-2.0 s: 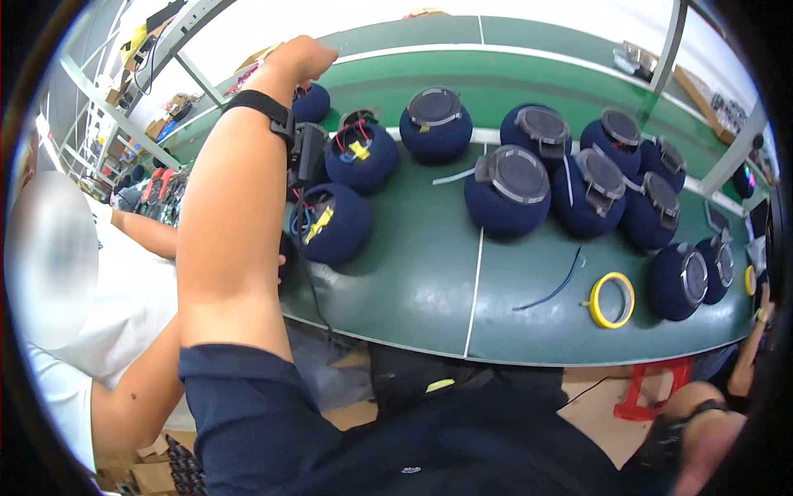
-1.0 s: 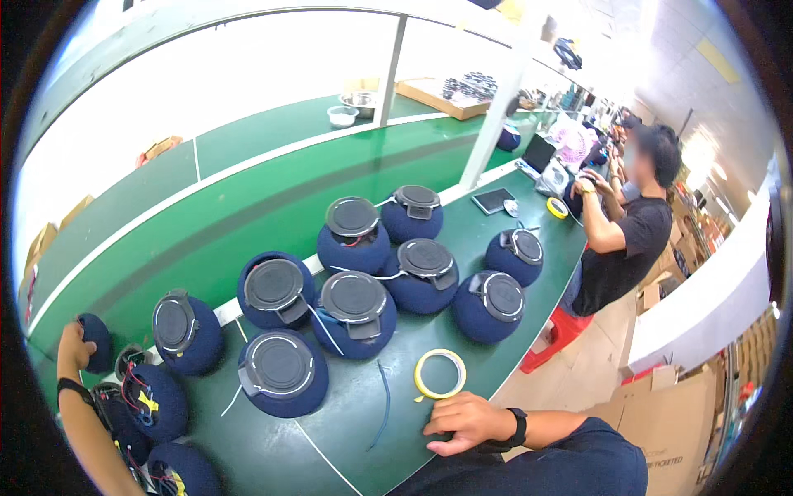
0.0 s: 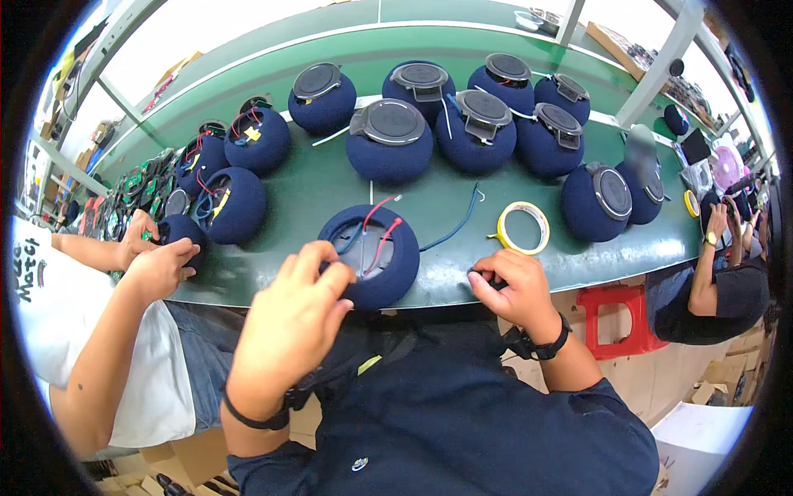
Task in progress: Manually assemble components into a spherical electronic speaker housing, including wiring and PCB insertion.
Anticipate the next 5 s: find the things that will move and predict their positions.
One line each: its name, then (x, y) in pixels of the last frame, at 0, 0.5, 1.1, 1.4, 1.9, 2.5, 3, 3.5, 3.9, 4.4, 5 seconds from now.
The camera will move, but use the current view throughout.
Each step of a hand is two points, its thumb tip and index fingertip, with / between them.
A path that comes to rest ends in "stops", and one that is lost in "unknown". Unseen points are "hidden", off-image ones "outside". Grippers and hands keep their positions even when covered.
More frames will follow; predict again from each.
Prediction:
left hand: (343, 307)/(342, 280) (355, 299)/(321, 252) (355, 321)/(328, 297) (352, 309)/(317, 277) (335, 305)/(313, 275) (312, 278)/(301, 252) (359, 293)/(353, 270) (356, 286)/(353, 267) (351, 285)/(347, 261) (332, 260)/(339, 246) (320, 259)/(320, 227)
right hand: (472, 279)/(480, 274) (434, 305)/(435, 266) (393, 309)/(407, 228) (395, 309)/(411, 229) (395, 314)/(411, 231) (398, 302)/(390, 242) (384, 296)/(364, 266) (463, 262)/(470, 250) (390, 293)/(374, 263) (375, 280)/(379, 261) (350, 255)/(368, 247)

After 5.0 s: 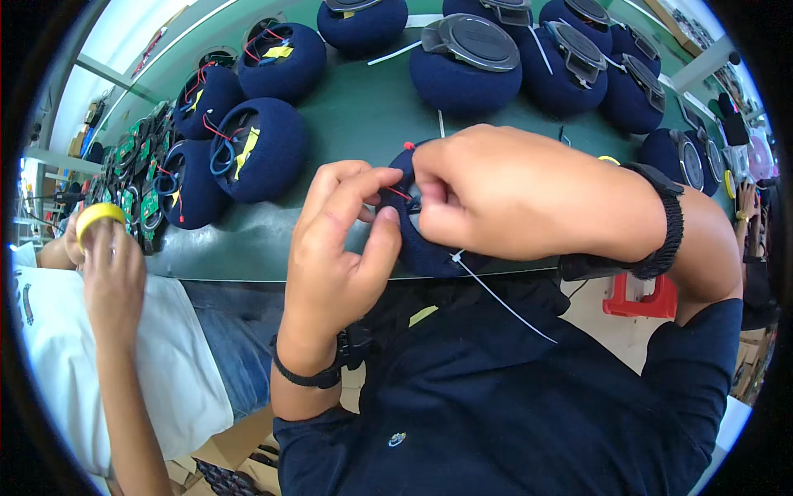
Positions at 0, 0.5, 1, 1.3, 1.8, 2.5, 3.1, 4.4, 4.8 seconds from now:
navy fabric-covered spherical speaker housing: (436, 213) (438, 215) (443, 207) (449, 204) (450, 200) (450, 185) stops
left hand: (391, 217)/(393, 174) (423, 219)/(408, 186) (377, 223)/(376, 209) (388, 226)/(406, 209) (448, 226)/(441, 209) (446, 201)/(444, 182) (450, 189)/(444, 170) (456, 186)/(448, 170) (471, 234)/(457, 200)
right hand: (438, 213)/(457, 201) (419, 193)/(440, 193) (486, 290)/(478, 250) (508, 252)/(485, 235) (495, 201)/(485, 184) (479, 183)/(473, 166) (491, 207)/(492, 179) (478, 174)/(467, 152) (492, 184)/(480, 172)

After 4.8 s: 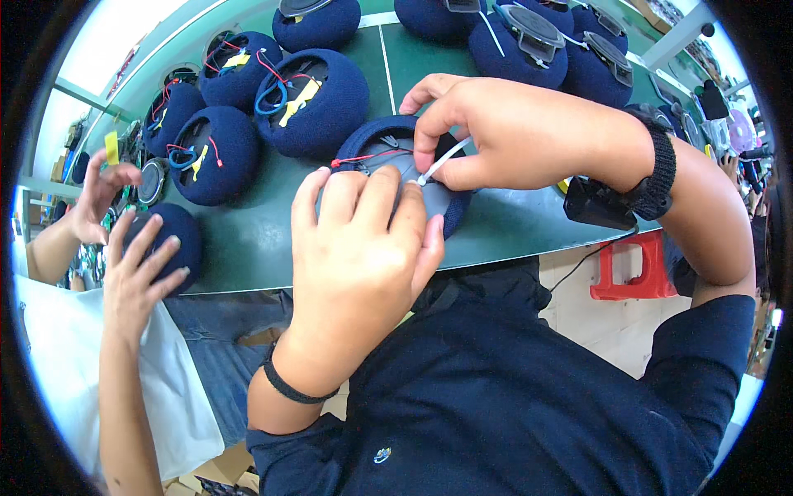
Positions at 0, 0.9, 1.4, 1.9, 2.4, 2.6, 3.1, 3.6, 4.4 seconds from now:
left hand: (428, 227)/(411, 194) (419, 230)/(415, 182) (425, 232)/(418, 188) (434, 230)/(419, 188) (424, 221)/(411, 186) (422, 221)/(411, 185) (419, 222)/(407, 187) (412, 215)/(401, 168) (414, 209)/(416, 181)
right hand: (445, 175)/(434, 163) (429, 160)/(426, 141) (461, 112)/(472, 133) (414, 145)/(403, 137) (430, 162)/(440, 149) (429, 157)/(440, 144) (434, 184)/(430, 167) (422, 167)/(424, 149) (448, 144)/(444, 121)

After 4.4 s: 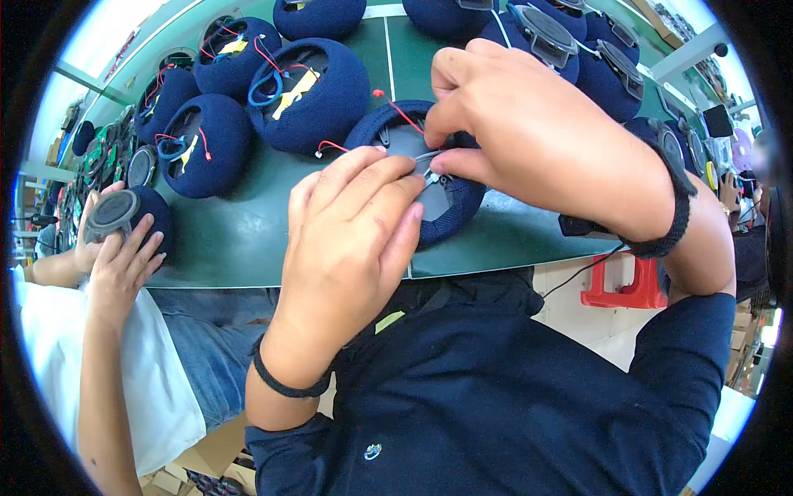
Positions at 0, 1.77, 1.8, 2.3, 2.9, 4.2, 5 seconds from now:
roll of yellow tape: (578, 175) (578, 175) (578, 175) (578, 175) (578, 175) (480, 169) (476, 168)
left hand: (410, 214)/(415, 185) (406, 228)/(421, 188) (407, 229)/(422, 188) (406, 231)/(423, 190) (408, 235)/(416, 193) (418, 224)/(427, 186) (415, 220)/(428, 190)
right hand: (451, 147)/(448, 122) (460, 169)/(458, 153) (464, 168)/(464, 152) (438, 149)/(433, 132) (513, 148)/(499, 137) (440, 151)/(430, 132) (459, 151)/(455, 147)

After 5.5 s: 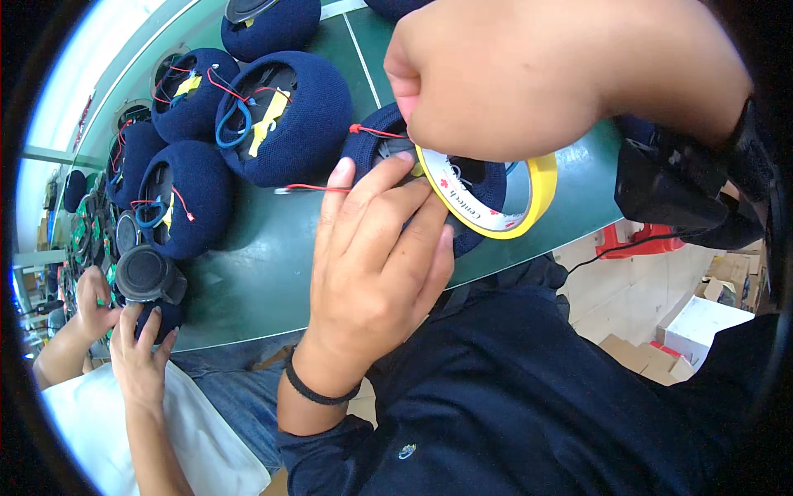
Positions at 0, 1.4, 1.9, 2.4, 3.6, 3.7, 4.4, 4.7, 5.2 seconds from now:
roll of yellow tape: (486, 170) (548, 219) (525, 250) (508, 260) (524, 255) (526, 251) (556, 188) (563, 171) (570, 154)
left hand: (430, 229)/(442, 201) (438, 240)/(439, 210) (439, 227)/(432, 212) (428, 220)/(432, 198) (436, 245)/(447, 206) (433, 243)/(443, 208) (416, 250)/(436, 201) (426, 233)/(443, 191) (425, 236)/(457, 200)
right hand: (468, 148)/(461, 148) (520, 179)/(517, 182) (492, 207)/(482, 208) (483, 222)/(478, 220) (495, 244)/(500, 225) (505, 237)/(505, 221) (539, 266)/(542, 250) (594, 229)/(592, 185) (563, 127)/(560, 130)

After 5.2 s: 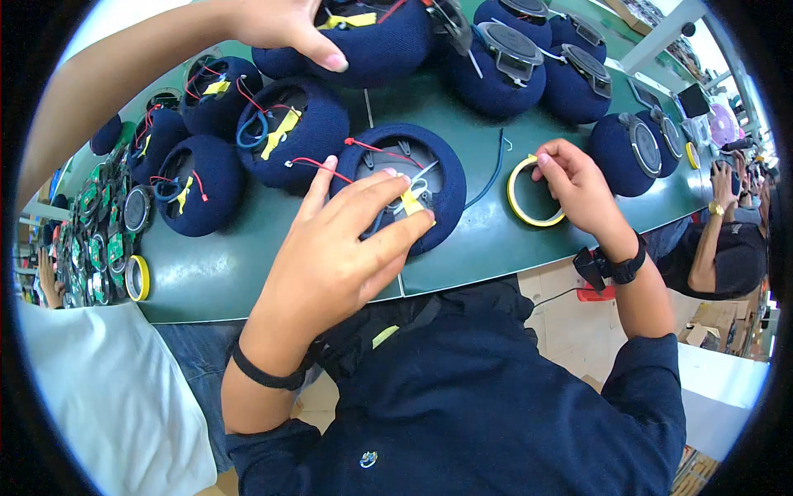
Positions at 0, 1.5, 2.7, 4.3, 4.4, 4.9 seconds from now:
roll of yellow tape: (540, 191) (533, 170) hidden hidden hidden hidden
left hand: (394, 246)/(422, 218) (404, 277)/(403, 228) (389, 262)/(361, 225) (399, 248)/(403, 202) (389, 245)/(403, 197) (380, 247)/(393, 208)
right hand: (538, 167)/(536, 169) (463, 252)/(446, 227) (448, 221)/(425, 187) (448, 198)/(424, 183) (441, 193)/(423, 180) (434, 212)/(414, 179)

